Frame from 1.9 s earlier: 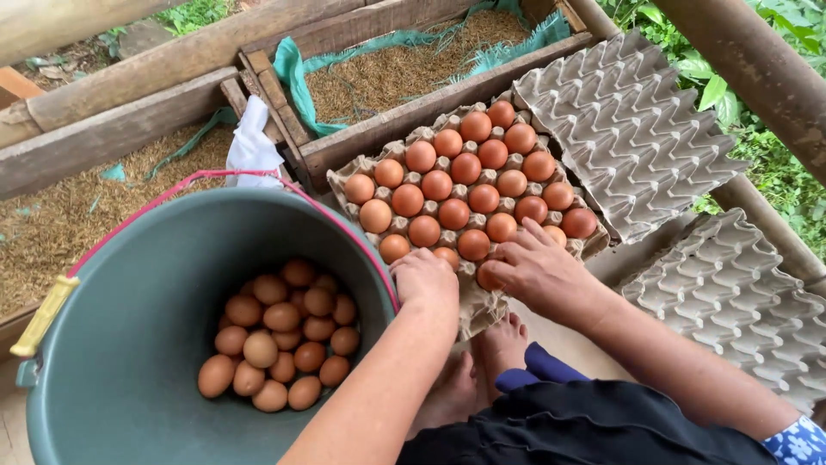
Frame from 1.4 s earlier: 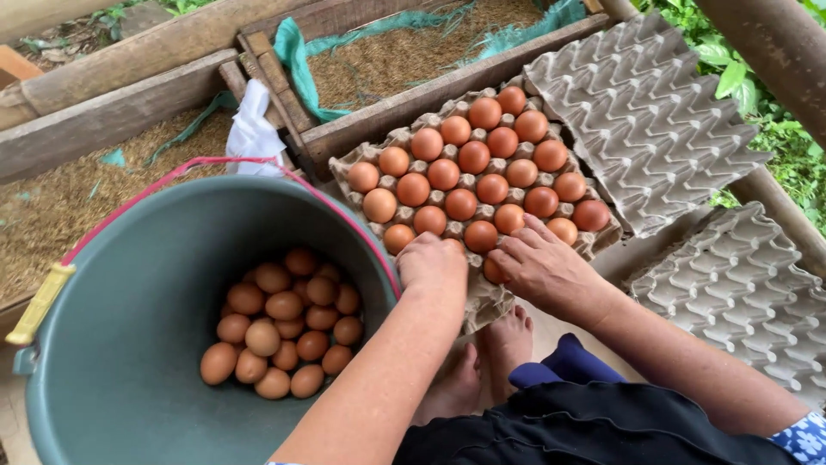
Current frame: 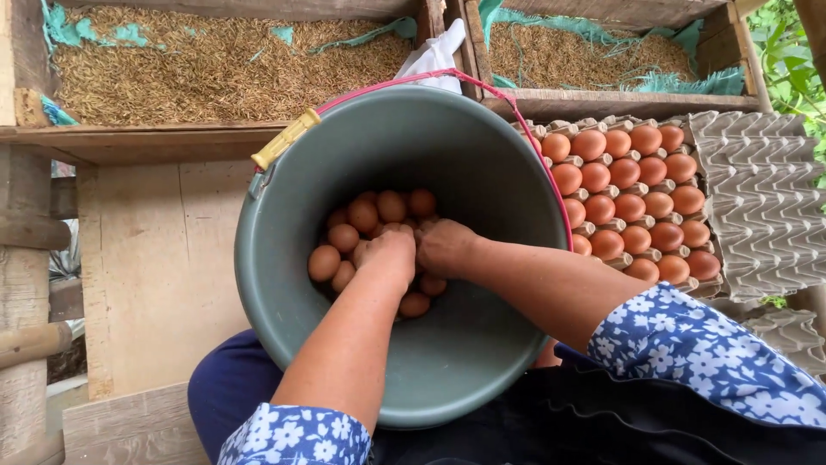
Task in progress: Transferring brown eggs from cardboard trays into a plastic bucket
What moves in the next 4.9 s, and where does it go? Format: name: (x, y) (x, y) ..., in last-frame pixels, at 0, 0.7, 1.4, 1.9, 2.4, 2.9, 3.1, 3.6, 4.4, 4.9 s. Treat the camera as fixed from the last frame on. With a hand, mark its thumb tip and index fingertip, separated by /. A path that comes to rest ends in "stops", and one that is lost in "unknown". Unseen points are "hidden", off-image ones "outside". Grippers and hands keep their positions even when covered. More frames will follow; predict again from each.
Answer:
brown egg: (578, 245) (578, 245) (588, 255) (594, 262) (528, 239) (380, 225) (383, 209) (380, 221) hidden hidden
brown egg: (607, 244) (606, 250) (606, 256) (608, 258) (671, 207) (417, 284) hidden hidden hidden hidden
left hand: (394, 249)/(403, 237) (414, 259)/(411, 259) (578, 264)/(580, 259) (588, 256)/(585, 257) (430, 267)/(435, 256) (386, 234)/(384, 203) (387, 229)/(379, 192) (376, 242)/(373, 206) (405, 316)/(398, 306) (406, 323)/(404, 299)
right hand: (415, 252)/(419, 247) (600, 214)/(603, 194) (629, 274)/(637, 248) (625, 280)/(636, 245) (721, 317)/(717, 301) (427, 282)/(420, 277) (418, 297)/(413, 297) (441, 315)/(410, 308) (454, 311)/(450, 292) (736, 291)/(733, 263)

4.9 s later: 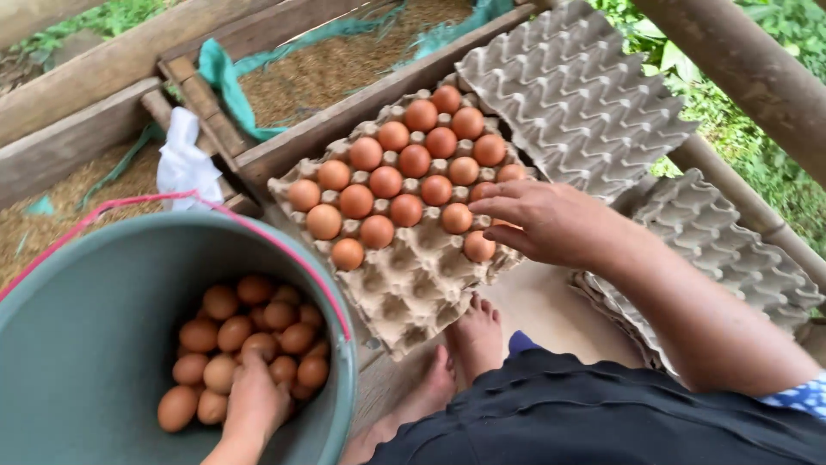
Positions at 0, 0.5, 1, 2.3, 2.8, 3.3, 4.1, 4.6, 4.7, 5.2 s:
left hand: (280, 397)/(270, 374) (459, 257)/(470, 248) (492, 238)/(496, 236) (129, 372)/(127, 355) (138, 374)/(148, 356) (259, 423)/(276, 413) (256, 357)/(253, 368) (344, 242)/(348, 240) (340, 249)/(348, 245) (354, 222)/(366, 226)
right hand: (488, 234)/(477, 209) (525, 228)/(508, 207) (515, 217)/(504, 207) (251, 397)/(243, 398) (224, 404)/(218, 404) (230, 374)/(222, 354) (446, 234)/(422, 208) (455, 229)/(434, 213) (459, 229)/(433, 212) (458, 226)/(429, 206)

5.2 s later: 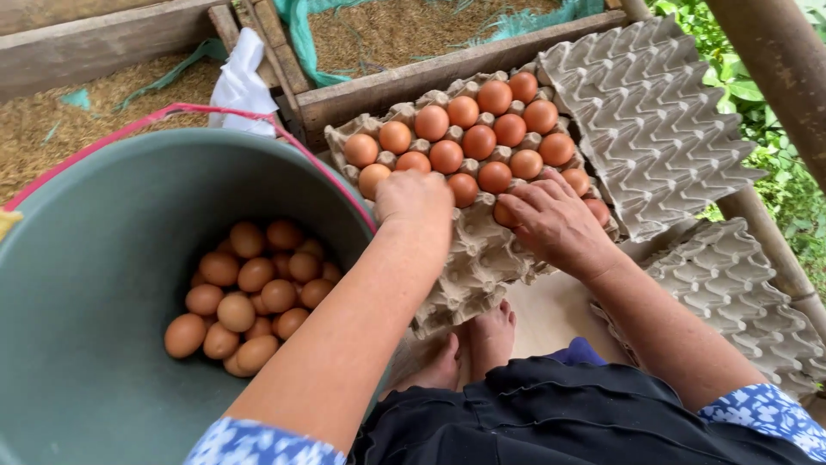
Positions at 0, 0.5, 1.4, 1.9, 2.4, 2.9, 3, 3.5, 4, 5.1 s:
brown egg: (507, 212) (373, 214) hidden hidden hidden hidden hidden hidden hidden hidden
brown egg: (420, 202) (420, 202) (420, 202) (420, 202) hidden hidden hidden (252, 241) hidden hidden
dark brown egg: (595, 212) (595, 212) (595, 212) (593, 213) (591, 214) (587, 211) (595, 214) (435, 213) hidden hidden
left hand: (421, 193)/(428, 200) (156, 296)/(149, 250) (162, 253)/(173, 258) (169, 226)/(154, 243) (444, 190)/(440, 195) (462, 193)/(457, 187) (473, 192)/(467, 196) (248, 265)/(237, 227) (253, 254)/(259, 227) (243, 255)/(234, 229)
right hand: (518, 220)/(498, 194) (417, 249)/(360, 189) (179, 238)/(207, 243) (327, 196)/(289, 173) (598, 222)/(593, 192) (584, 218)/(599, 195) (592, 222)/(602, 199) (440, 265)/(387, 195) (303, 235)/(297, 237) (269, 241)/(261, 233)

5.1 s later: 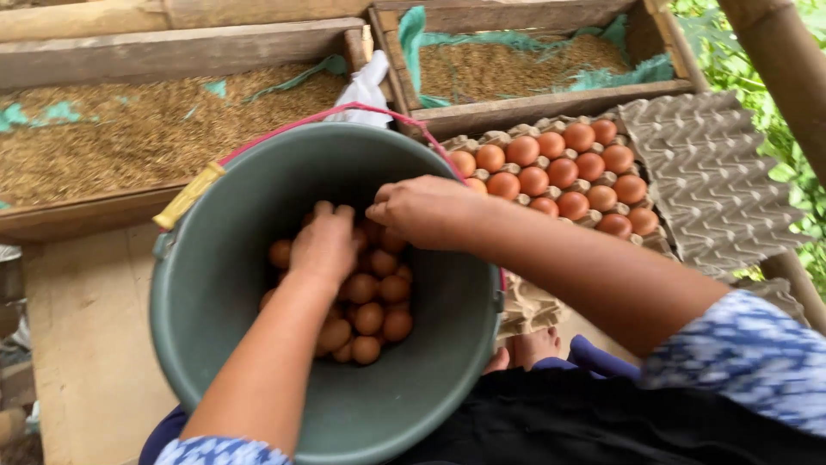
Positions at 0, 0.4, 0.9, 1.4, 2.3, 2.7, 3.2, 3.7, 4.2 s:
brown egg: (614, 226) (614, 226) (611, 233) (640, 227) (335, 255) (328, 260) hidden hidden hidden
left hand: (350, 243)/(345, 219) (548, 198)/(544, 195) (569, 216)/(566, 210) (632, 212)/(641, 200) (293, 263)/(295, 250) (294, 260)/(299, 252) (298, 280)/(287, 262) (591, 216)/(593, 195) (592, 207)/(597, 200)
right hand: (391, 232)/(384, 224) (627, 178)/(622, 157) (644, 246)/(638, 223) (666, 251)/(657, 220) (345, 264)/(326, 242) (342, 264)/(314, 246) (361, 237)/(340, 217) (669, 200)/(667, 177) (650, 233)/(654, 207)

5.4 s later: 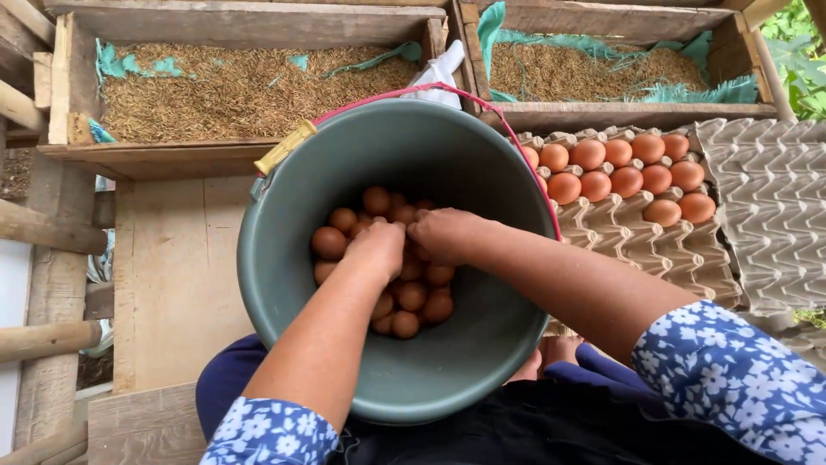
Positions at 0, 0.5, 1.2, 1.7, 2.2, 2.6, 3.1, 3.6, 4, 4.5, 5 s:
brown egg: (595, 186) (595, 186) (595, 186) (595, 186) (595, 186) (542, 203) (464, 228) (371, 259) hidden hidden hidden
light brown egg: (662, 212) (662, 212) (662, 212) (662, 212) (662, 212) (663, 220) (654, 219) (530, 201) hidden hidden hidden
left hand: (385, 260)/(394, 241) (392, 243)/(397, 237) (390, 241)/(397, 230) (391, 247)/(394, 231) (543, 199)/(538, 189) (604, 191)/(612, 179) (624, 179)/(619, 180) (355, 276)/(369, 250) (348, 282)/(334, 253) (338, 285)/(341, 275) (332, 296)/(338, 297)
right hand: (430, 256)/(422, 238) (430, 250)/(427, 237) (422, 254)/(418, 231) (418, 248)/(414, 230) (719, 165)/(733, 142) (685, 230)/(676, 204) (674, 232)/(673, 203) (564, 226)/(541, 176) (367, 273)/(360, 256) (360, 249)/(360, 248) (353, 234)/(353, 226)

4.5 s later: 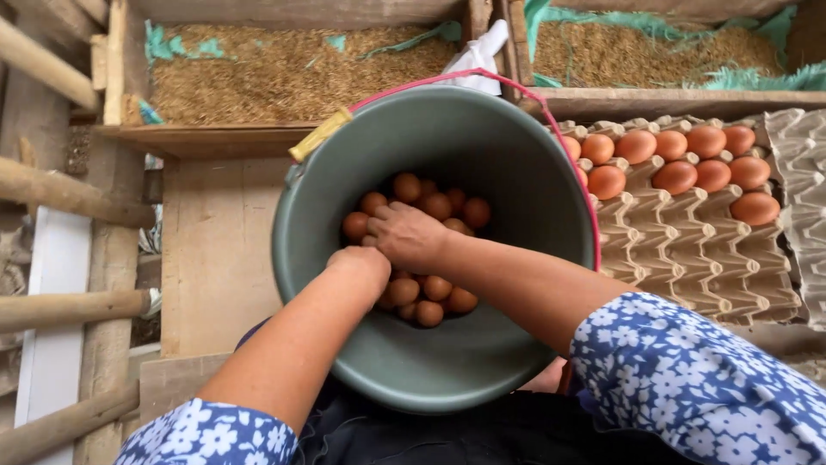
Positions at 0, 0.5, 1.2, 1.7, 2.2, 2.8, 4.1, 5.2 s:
light brown egg: (562, 193) (562, 193) (562, 193) (562, 193) (576, 184) (609, 164) (376, 295) hidden
brown egg: (607, 181) (607, 181) (607, 181) (602, 195) (604, 202) (701, 119) hidden hidden
left hand: (358, 278)/(361, 268) (352, 287)/(359, 289) (372, 290)/(365, 290) (530, 260)/(508, 269) (593, 182)/(563, 182) (588, 193)/(612, 123) (370, 309)/(378, 282) (586, 152)/(584, 151)
right hand: (380, 244)/(379, 243) (372, 230)/(372, 221) (641, 122)/(646, 88) (605, 218)/(609, 187) (604, 211)/(613, 191) (701, 155)/(722, 88) (449, 228)/(453, 199) (573, 199)/(580, 161)

